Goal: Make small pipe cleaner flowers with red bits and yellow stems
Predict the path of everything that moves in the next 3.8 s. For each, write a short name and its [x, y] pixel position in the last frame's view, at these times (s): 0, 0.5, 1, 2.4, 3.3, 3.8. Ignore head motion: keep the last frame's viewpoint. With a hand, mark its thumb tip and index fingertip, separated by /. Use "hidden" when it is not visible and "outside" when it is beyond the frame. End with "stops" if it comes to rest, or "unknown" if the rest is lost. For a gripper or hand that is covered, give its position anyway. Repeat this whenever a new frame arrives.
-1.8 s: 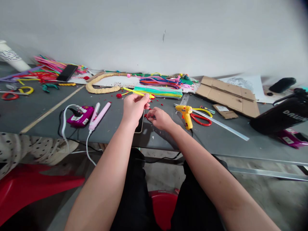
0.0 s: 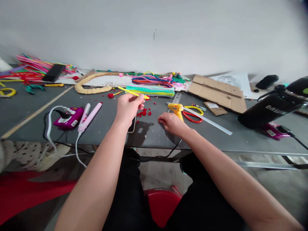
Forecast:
yellow pipe cleaner stem: [133, 93] [134, 93] [134, 93] [142, 96] [144, 97] [145, 97]
small red pipe cleaner bit: hidden hidden hidden [158, 109] [160, 102] [160, 102]
left hand: [145, 95]/[144, 101] [146, 95]/[145, 100] [146, 96]/[145, 101] [153, 98]/[152, 101] [156, 100]/[154, 103] [158, 100]/[156, 103]
right hand: [162, 121]/[158, 123] [160, 121]/[160, 122] [159, 123]/[160, 125] [160, 107]/[160, 111] [162, 101]/[163, 106] [161, 101]/[162, 107]

